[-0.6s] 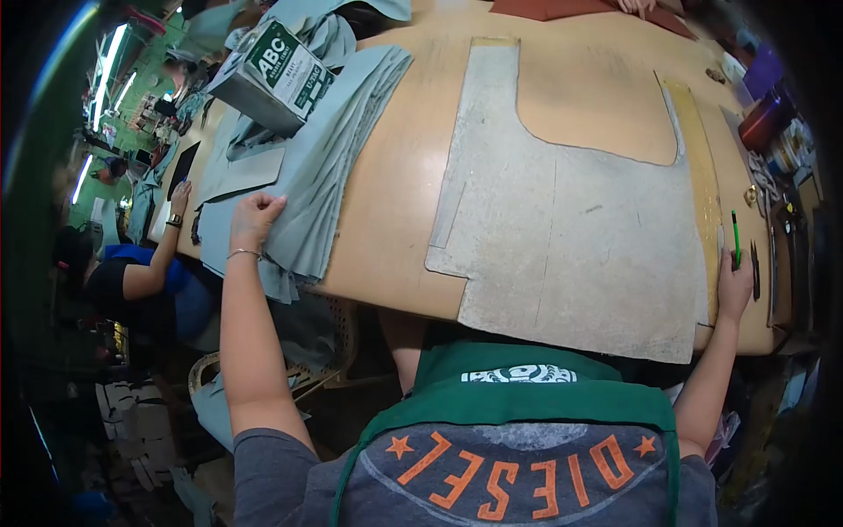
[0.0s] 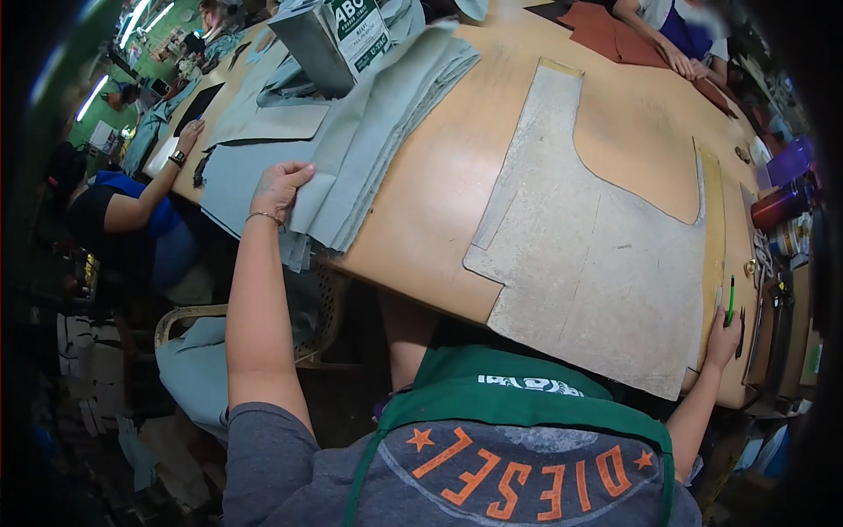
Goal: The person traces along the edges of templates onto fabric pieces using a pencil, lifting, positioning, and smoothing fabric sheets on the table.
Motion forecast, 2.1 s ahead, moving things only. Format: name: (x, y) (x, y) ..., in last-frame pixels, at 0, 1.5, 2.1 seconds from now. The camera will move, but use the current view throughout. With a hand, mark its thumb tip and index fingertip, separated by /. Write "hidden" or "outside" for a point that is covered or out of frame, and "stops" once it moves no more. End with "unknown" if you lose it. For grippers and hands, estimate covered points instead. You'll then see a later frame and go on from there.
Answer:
light blue-green fabric sheet: (350, 138) (315, 143) (608, 293)
green pencil: (731, 302) (425, 9) (739, 332)
left hand: (309, 166)/(305, 164) (320, 173)/(303, 164) (410, 240)/(391, 239)
right hand: (723, 307)/(726, 317) (401, 33)/(400, 43) (731, 339)/(724, 342)

